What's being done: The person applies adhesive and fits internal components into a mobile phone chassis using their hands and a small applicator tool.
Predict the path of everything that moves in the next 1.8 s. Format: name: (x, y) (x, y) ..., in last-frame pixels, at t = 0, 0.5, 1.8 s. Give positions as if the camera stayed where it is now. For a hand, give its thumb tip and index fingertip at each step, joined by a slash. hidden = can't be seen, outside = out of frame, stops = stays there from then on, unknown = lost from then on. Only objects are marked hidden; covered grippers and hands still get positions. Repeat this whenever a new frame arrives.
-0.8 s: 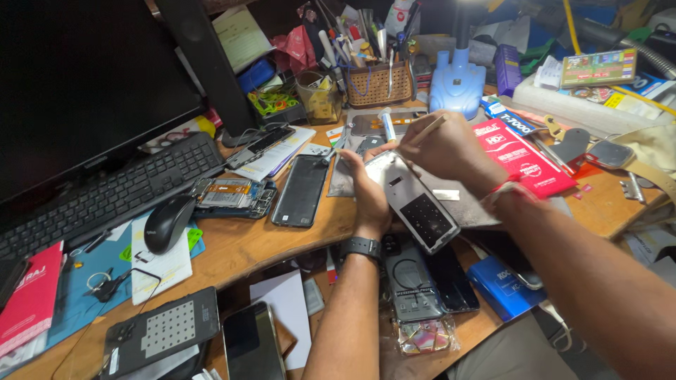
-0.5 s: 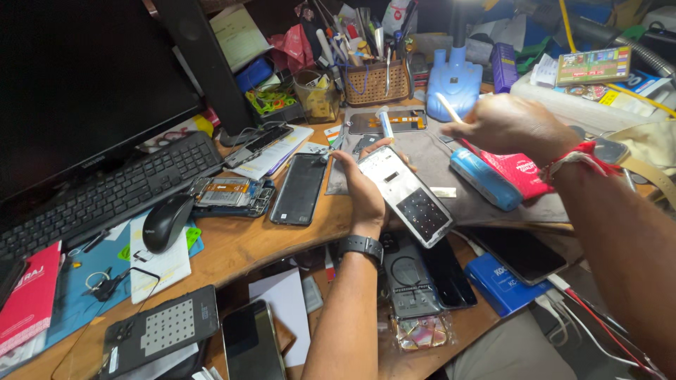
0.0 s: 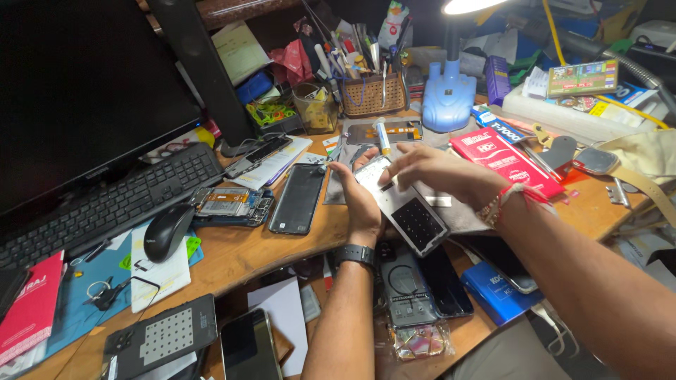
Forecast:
silver phone chassis with black panel: (401, 205) (398, 200) (466, 96)
left hand: (328, 165)/(374, 150) (323, 167)/(372, 149) (349, 165)/(342, 155)
right hand: (401, 178)/(399, 184) (417, 174)/(416, 158) (489, 120)/(495, 112)

